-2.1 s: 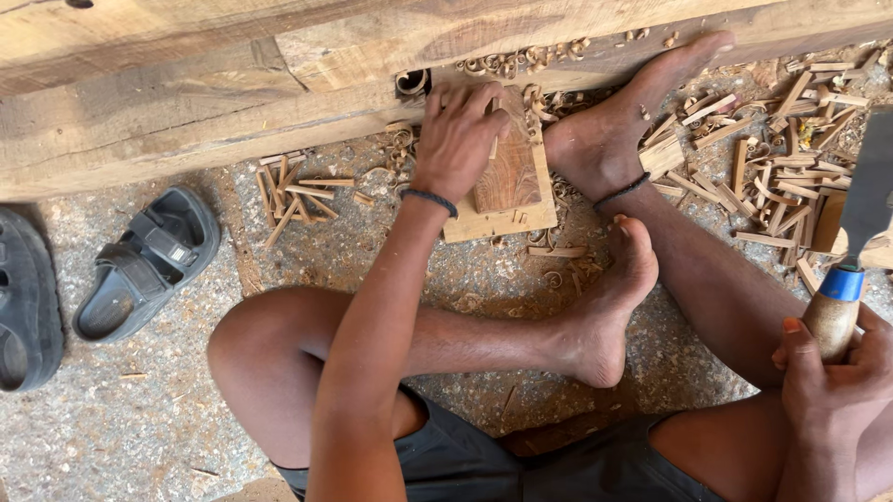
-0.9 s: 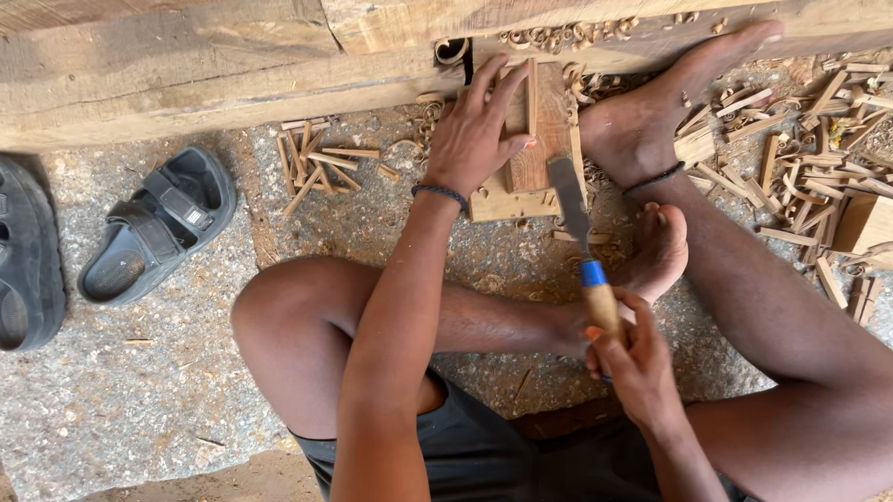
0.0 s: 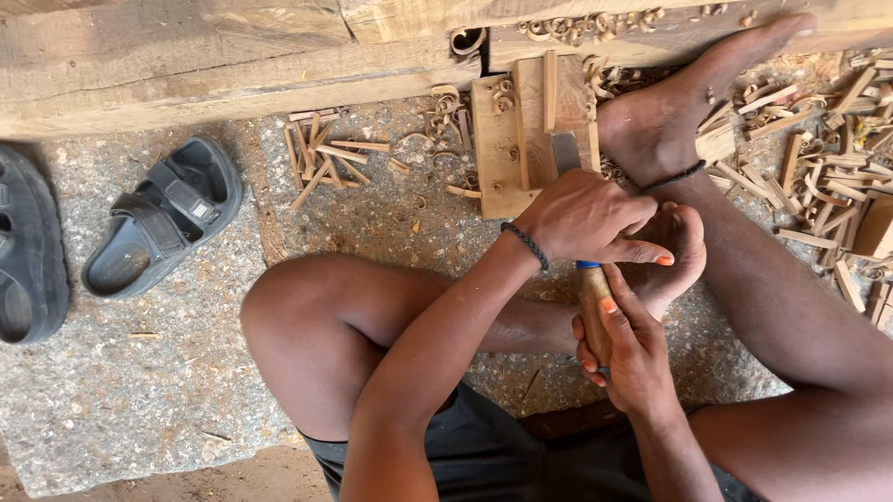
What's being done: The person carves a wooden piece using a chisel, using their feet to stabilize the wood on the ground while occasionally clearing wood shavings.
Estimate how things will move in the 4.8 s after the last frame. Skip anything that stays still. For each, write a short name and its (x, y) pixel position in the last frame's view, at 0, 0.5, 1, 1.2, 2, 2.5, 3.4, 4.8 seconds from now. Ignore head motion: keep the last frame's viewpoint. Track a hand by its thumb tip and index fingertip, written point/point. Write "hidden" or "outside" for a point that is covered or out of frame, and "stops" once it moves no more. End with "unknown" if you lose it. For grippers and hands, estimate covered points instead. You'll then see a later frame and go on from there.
chisel with wooden handle and blue collar: (587, 259) (583, 258) (584, 257) (581, 256) (564, 229) (555, 181) (600, 227) (594, 242)
left hand: (658, 265)/(618, 229) (660, 256)/(618, 231) (656, 254)/(614, 232) (656, 250)/(617, 229) (644, 174)/(629, 172) (651, 134)/(612, 142) (689, 208)/(656, 201) (679, 218)/(633, 216)
right hand: (607, 299)/(603, 260) (607, 296)/(599, 257) (605, 294)/(599, 255) (603, 293)/(598, 254) (576, 276)/(581, 232) (558, 214)/(563, 177) (609, 263)/(612, 223) (618, 276)/(610, 240)

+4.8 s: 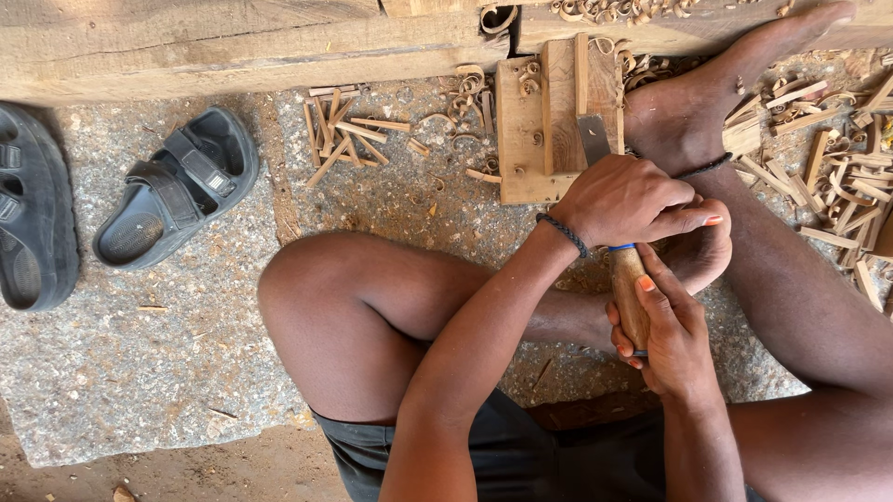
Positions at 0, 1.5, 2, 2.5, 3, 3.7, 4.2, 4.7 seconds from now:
chisel with wooden handle and blue collar: (619, 243) (592, 168) (626, 177) (616, 234) (612, 242) (593, 221) (576, 163) (645, 154)
left hand: (710, 221)/(659, 218) (689, 124)/(632, 130) (725, 131)/(694, 121) (713, 204)/(667, 200) (702, 205)/(652, 207) (686, 171)/(637, 178) (687, 120)/(646, 121) (603, 110)/(584, 116)
right hand: (646, 278)/(635, 242) (598, 202)/(599, 165) (643, 221)/(638, 182) (634, 279)/(625, 240) (632, 282)/(623, 244) (613, 259)/(605, 224) (580, 195)/(582, 160) (666, 194)/(642, 188)

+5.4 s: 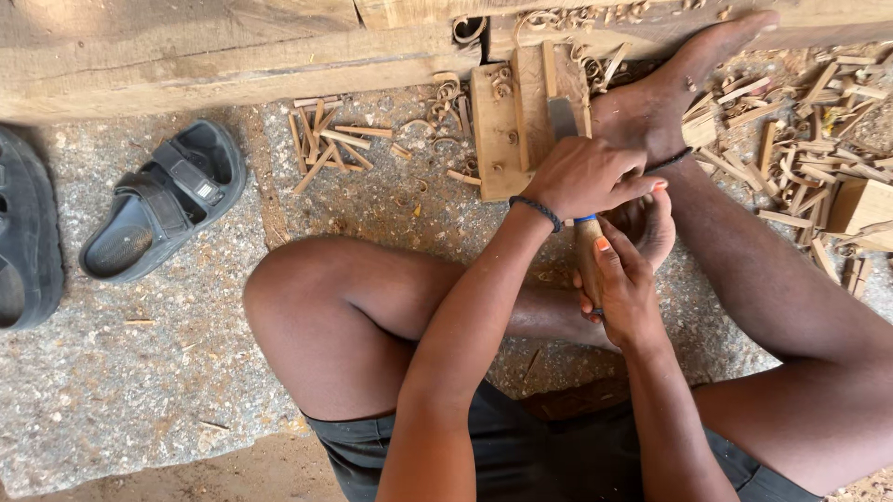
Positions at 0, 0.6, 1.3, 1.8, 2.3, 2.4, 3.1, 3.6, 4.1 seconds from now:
chisel with wooden handle and blue collar: (583, 215) (571, 176) (586, 148) (679, 219) (635, 221) (635, 219) (586, 226) (578, 222) (561, 199)
left hand: (662, 183)/(629, 179) (642, 121)/(623, 120) (589, 114)/(584, 101) (558, 125)/(538, 81) (554, 120)/(528, 85) (553, 121)/(527, 82) (671, 203)/(666, 156) (657, 189)/(612, 186) (643, 175)/(597, 176)
right hand: (609, 240)/(594, 218) (590, 199)/(579, 179) (615, 178)/(596, 182) (687, 251)/(664, 242) (646, 254)/(631, 246) (644, 254)/(631, 244) (605, 252)/(585, 240) (597, 246)/(577, 237) (569, 224)/(550, 236)

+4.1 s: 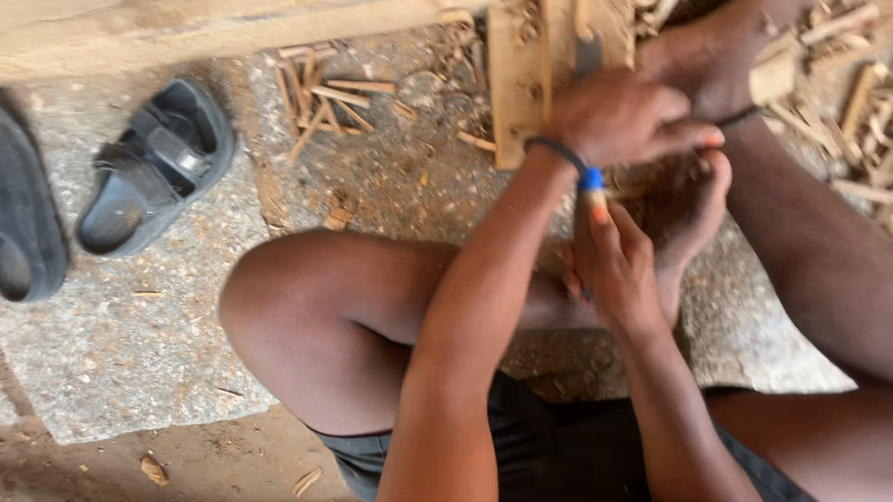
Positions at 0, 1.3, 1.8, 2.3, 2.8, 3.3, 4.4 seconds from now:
chisel with wooden handle and blue collar: (592, 177) (637, 137) (636, 219) (624, 215) (617, 214) (598, 189) (581, 125)
left hand: (700, 148)/(640, 144) (713, 102)/(696, 80) (731, 184)/(678, 175) (722, 171)/(670, 170) (707, 155)/(660, 164) (691, 131)/(663, 133) (680, 48)/(645, 43)
right hand: (598, 214)/(575, 225) (645, 167)/(611, 169) (658, 255)/(632, 262) (647, 249)/(621, 248) (636, 246)/(610, 249) (612, 227)/(591, 246) (592, 147)/(573, 169)

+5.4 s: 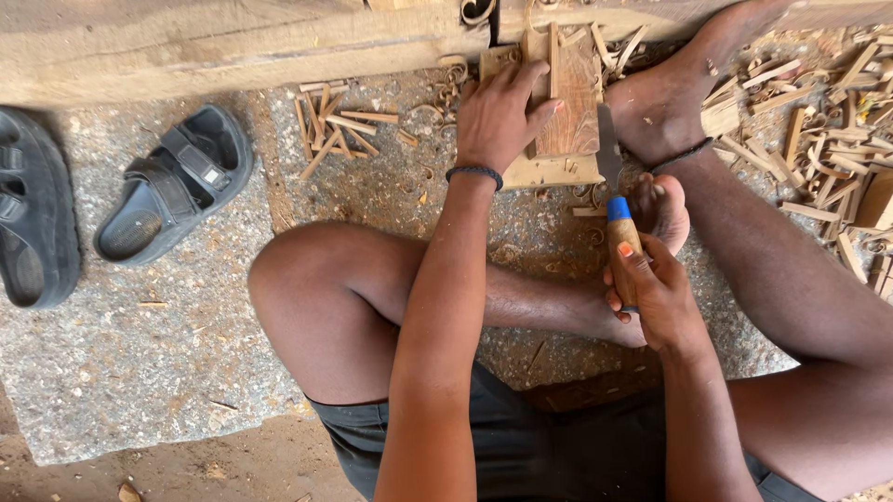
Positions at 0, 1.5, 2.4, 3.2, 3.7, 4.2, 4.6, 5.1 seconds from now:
chisel with wooden handle and blue collar: (617, 208) (582, 211) (542, 138) (773, 126) (645, 189) (609, 217) (602, 222) (580, 212)
left hand: (557, 103)/(537, 64) (660, 175)/(610, 174) (632, 95)/(593, 98) (534, 56)/(524, 49) (564, 114)/(541, 47) (613, 134)/(601, 49) (684, 198)/(679, 154) (648, 155)/(636, 151)
right hand: (624, 245)/(615, 240) (604, 244)/(596, 212) (552, 166)/(551, 136) (765, 169)/(737, 146) (667, 227)/(662, 190) (631, 253)/(622, 222) (624, 252)/(612, 219) (603, 241)/(591, 209)

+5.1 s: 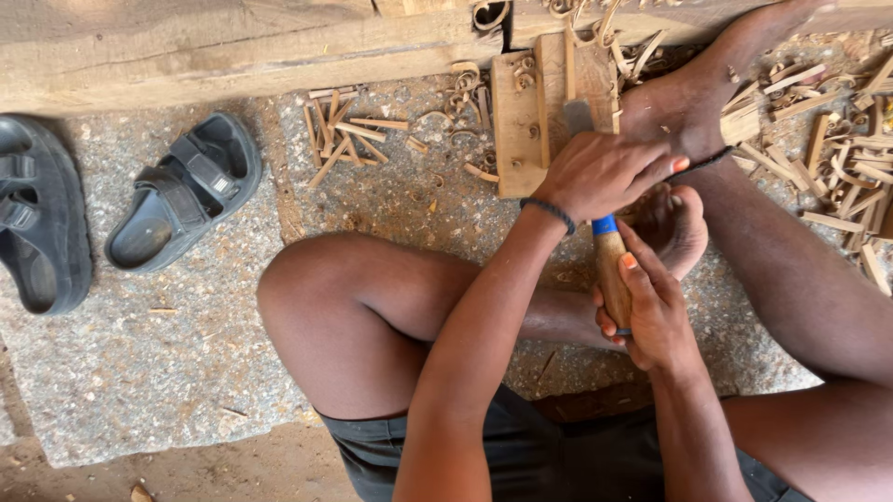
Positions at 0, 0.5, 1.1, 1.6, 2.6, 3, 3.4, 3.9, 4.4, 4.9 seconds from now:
chisel with wooden handle and blue collar: (603, 223) (591, 188) (579, 144) (684, 138) (657, 216) (608, 225) (605, 221) (596, 217) (579, 204) (566, 165)
left hand: (676, 165)/(661, 160) (666, 128)/(655, 122) (663, 80)/(638, 84) (567, 90)/(561, 77) (578, 108)/(547, 53) (691, 181)/(686, 120) (697, 182)/(674, 154) (683, 166)/(636, 164) (664, 159)/(619, 154) (654, 124)/(608, 124)
right hand: (628, 255)/(615, 221) (612, 216)/(602, 187) (591, 169)/(586, 142) (707, 183)/(684, 168) (670, 258)/(665, 224) (634, 260)/(619, 228) (630, 253)/(613, 224) (614, 249)/(602, 218) (596, 230)/(586, 199) (581, 195)/(573, 169)

